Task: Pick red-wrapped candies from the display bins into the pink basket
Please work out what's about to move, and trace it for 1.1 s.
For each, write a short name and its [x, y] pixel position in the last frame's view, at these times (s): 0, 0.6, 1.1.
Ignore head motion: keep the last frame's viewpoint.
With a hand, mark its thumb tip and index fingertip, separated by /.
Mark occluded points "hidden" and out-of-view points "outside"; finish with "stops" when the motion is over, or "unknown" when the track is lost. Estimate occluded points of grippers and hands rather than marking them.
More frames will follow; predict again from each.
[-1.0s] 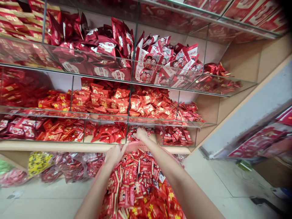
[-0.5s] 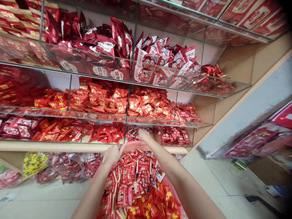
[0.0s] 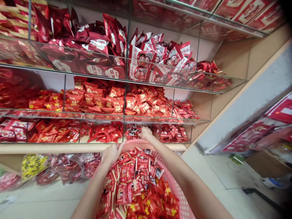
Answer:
handful of red-and-white wrapped candies: [142, 134] [160, 161] [157, 164]
right hand: [139, 134]/[140, 127] [159, 162]/[160, 149] [159, 166]/[159, 156]

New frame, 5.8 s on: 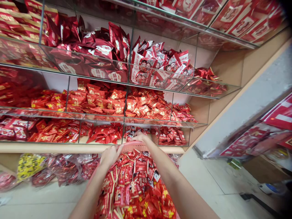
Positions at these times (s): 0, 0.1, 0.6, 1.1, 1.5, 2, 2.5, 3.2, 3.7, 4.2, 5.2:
pink plastic basket: [136, 185] [136, 185] [136, 186] [140, 184] [139, 185] [139, 186] [139, 189] [140, 188] [138, 180] [137, 177] [139, 180]
handful of red-and-white wrapped candies: hidden [136, 134] [136, 134] [140, 134] [146, 136] [143, 148] [145, 152] hidden hidden hidden hidden

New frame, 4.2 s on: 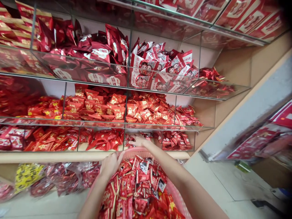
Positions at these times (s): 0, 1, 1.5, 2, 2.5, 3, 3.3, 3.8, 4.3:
pink plastic basket: [140, 189] [143, 192] [139, 193] [138, 192] [143, 197] [142, 198] [143, 200] [143, 201] [144, 205]
handful of red-and-white wrapped candies: [136, 142] [141, 141] [136, 143] [136, 142] [146, 145] [151, 183] hidden hidden hidden
right hand: [128, 143]/[130, 136] [140, 139]/[142, 136] [124, 148]/[125, 138] [127, 144]/[126, 138] [144, 150]/[142, 140] [150, 198]/[143, 178] [164, 181]/[152, 168] [165, 199]/[158, 187] [163, 182]/[156, 176]

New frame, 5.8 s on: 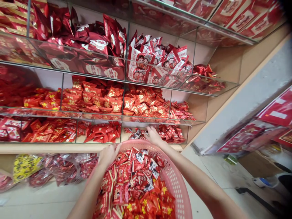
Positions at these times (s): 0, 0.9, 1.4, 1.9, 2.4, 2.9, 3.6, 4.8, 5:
pink plastic basket: [138, 184] [133, 177] [135, 178] [138, 182] [138, 185] stops
handful of red-and-white wrapped candies: hidden hidden [143, 133] [145, 132] [151, 144] [152, 154] hidden hidden hidden
right hand: [146, 134]/[145, 128] [140, 135]/[141, 132] [141, 135]/[143, 129] [142, 128]/[142, 126] [149, 150]/[147, 144] [151, 157]/[145, 148] [126, 163]/[127, 156] unknown

